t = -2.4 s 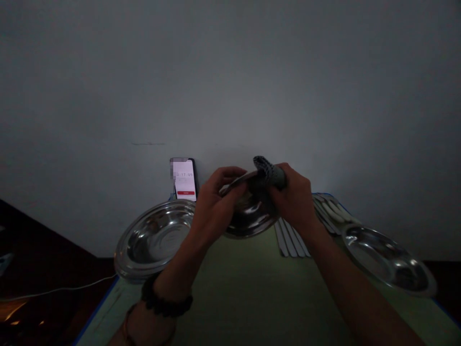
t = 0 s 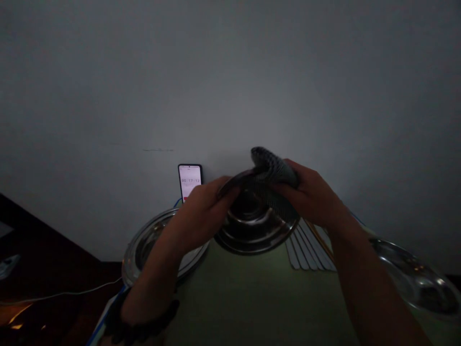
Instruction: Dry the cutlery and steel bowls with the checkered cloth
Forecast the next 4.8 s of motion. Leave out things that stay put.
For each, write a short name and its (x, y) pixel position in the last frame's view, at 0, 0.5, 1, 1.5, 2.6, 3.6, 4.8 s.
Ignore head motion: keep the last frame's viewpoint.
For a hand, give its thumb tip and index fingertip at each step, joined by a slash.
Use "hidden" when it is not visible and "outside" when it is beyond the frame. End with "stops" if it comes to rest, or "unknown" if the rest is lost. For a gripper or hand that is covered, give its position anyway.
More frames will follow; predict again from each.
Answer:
small steel bowl: (255, 211) (243, 183) (252, 222) (238, 166) (249, 217) (247, 212) (246, 217)
grey checkered cloth: (273, 173) (267, 179) (259, 182) (266, 176) (259, 182) (255, 183) (250, 185)
left hand: (241, 190)/(246, 195) (236, 183)/(233, 163) (248, 203)/(253, 204) (232, 167)/(225, 146) (237, 209)/(245, 212) (235, 202)/(235, 208) (236, 203)/(234, 211)
right hand: (270, 181)/(263, 175) (264, 181)/(266, 173) (262, 188)/(263, 188) (267, 168)/(252, 181) (259, 184)/(256, 174) (259, 189)/(254, 180) (254, 192)/(247, 183)

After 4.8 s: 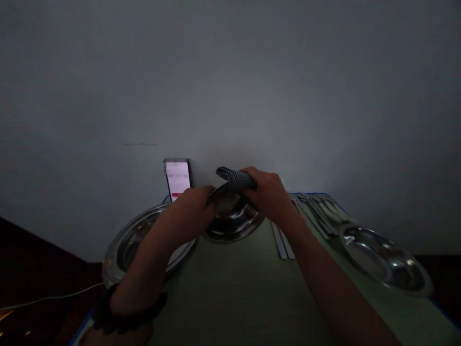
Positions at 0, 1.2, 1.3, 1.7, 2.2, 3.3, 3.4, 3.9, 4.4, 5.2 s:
small steel bowl: (233, 212) (237, 210) (236, 208) (230, 160) (233, 205) (239, 204) (239, 199) (234, 169) (230, 201) (233, 177)
grey checkered cloth: (236, 180) (245, 178) (246, 175) (255, 173) (235, 186) (251, 183) (251, 177) (271, 155) (243, 172) (258, 170)
left hand: (221, 199)/(221, 207) (228, 204)/(226, 215) (225, 201)/(225, 209) (220, 177)/(222, 171) (221, 203)/(219, 198) unknown
right hand: (241, 187)/(234, 178) (252, 184)/(249, 181) (250, 183)/(248, 178) (255, 165)/(253, 162) (252, 191)/(229, 178) (252, 189)/(247, 186) (255, 184)/(245, 178) (263, 159)/(262, 156) (250, 181)/(244, 175) (255, 168)/(256, 168)

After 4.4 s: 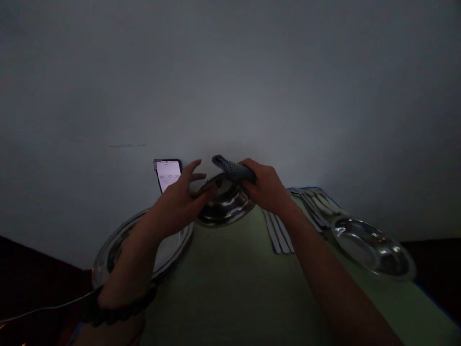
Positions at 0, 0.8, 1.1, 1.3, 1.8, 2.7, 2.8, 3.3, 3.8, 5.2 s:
small steel bowl: (223, 200) (224, 176) (238, 199) (235, 197) (226, 162) (221, 172) (229, 170) (230, 207) (227, 166) (220, 175)
grey checkered cloth: (234, 170) (250, 168) (248, 164) (244, 165) (250, 167) (252, 166) (251, 171) (244, 174) (247, 172) (250, 164)
left hand: (216, 189)/(205, 166) (222, 176)/(222, 169) (231, 193)/(230, 186) (226, 184)/(228, 188) (219, 166)/(219, 154) (212, 167)/(215, 165) (217, 166)/(217, 162) (227, 188)/(229, 190) (218, 165)/(217, 159) (196, 152)/(207, 150)
right hand: (242, 179)/(235, 174) (247, 166)/(248, 166) (248, 173)/(251, 169) (249, 173)/(248, 165) (248, 162)/(245, 162) (248, 161)/(245, 162) (248, 164)/(246, 164) (243, 179)/(241, 175) (245, 166)/(245, 166) (246, 161)/(244, 162)

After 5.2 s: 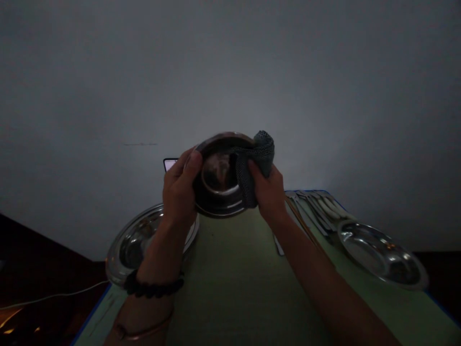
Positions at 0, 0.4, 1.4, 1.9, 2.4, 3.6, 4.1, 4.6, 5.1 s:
small steel bowl: (224, 175) (220, 164) (225, 174) (227, 188) (218, 166) (224, 190) (223, 201) (221, 185) (227, 177)
grey checkered cloth: (254, 164) (246, 174) (254, 168) (255, 172) (244, 173) (247, 176) (244, 187) (244, 176) (248, 178)
left hand: (201, 153)/(212, 150) (194, 157)/(203, 152) (209, 167)/(212, 160) (215, 178)/(218, 166) (202, 167)/(193, 153) (209, 173)/(209, 185) (214, 182)/(208, 179) (208, 172)/(209, 184) (224, 172)/(224, 160)
right hand: (250, 162)/(248, 162) (245, 171)/(246, 165) (253, 169)/(253, 161) (252, 173)/(255, 169) (244, 167)/(240, 166) (248, 168)/(246, 172) (239, 186)/(238, 182) (245, 174)/(243, 176) (247, 172)/(245, 168)

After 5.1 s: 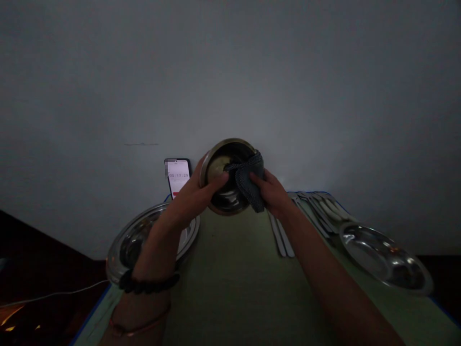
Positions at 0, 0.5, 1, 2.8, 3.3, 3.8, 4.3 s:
small steel bowl: (230, 177) (241, 197) (230, 158) (252, 173) (219, 170) (234, 182) (214, 166)
grey checkered cloth: (250, 179) (256, 165) (247, 172) (242, 167) (236, 178) (218, 193) (237, 173)
left hand: (227, 172)/(227, 160) (232, 177)/(238, 164) (213, 157)/(205, 136) (230, 163)/(235, 153) (203, 153)/(205, 150) (216, 158)/(221, 157) (190, 149)/(198, 147)
right hand: (249, 172)/(247, 169) (255, 166)/(257, 168) (251, 166)/(241, 170) (238, 171)/(219, 157) (226, 194)/(230, 177) (213, 205)/(203, 176) (233, 193)/(232, 169)

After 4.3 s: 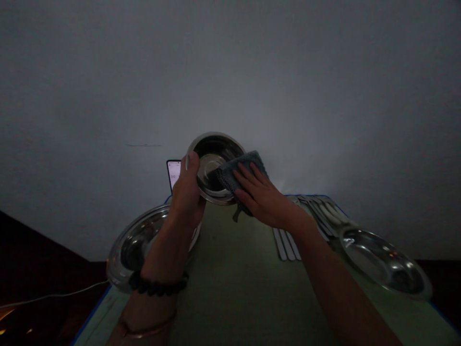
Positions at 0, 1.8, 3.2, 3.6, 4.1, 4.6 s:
small steel bowl: (217, 168) (220, 166) (240, 192) (240, 187) (239, 182) (256, 180)
grey checkered cloth: (239, 176) (239, 178) (251, 183) (255, 177) (253, 176) (267, 173)
left hand: (195, 152)/(202, 149) (201, 157)/(201, 150) (219, 170)/(228, 170) (218, 165)/(223, 166) (225, 161)/(226, 159) (243, 168)/(242, 155)
right hand: (236, 195)/(234, 172) (243, 182)/(257, 162) (259, 181)/(248, 175) (265, 173)/(260, 166) (248, 174)/(263, 157) (258, 170)/(265, 171)

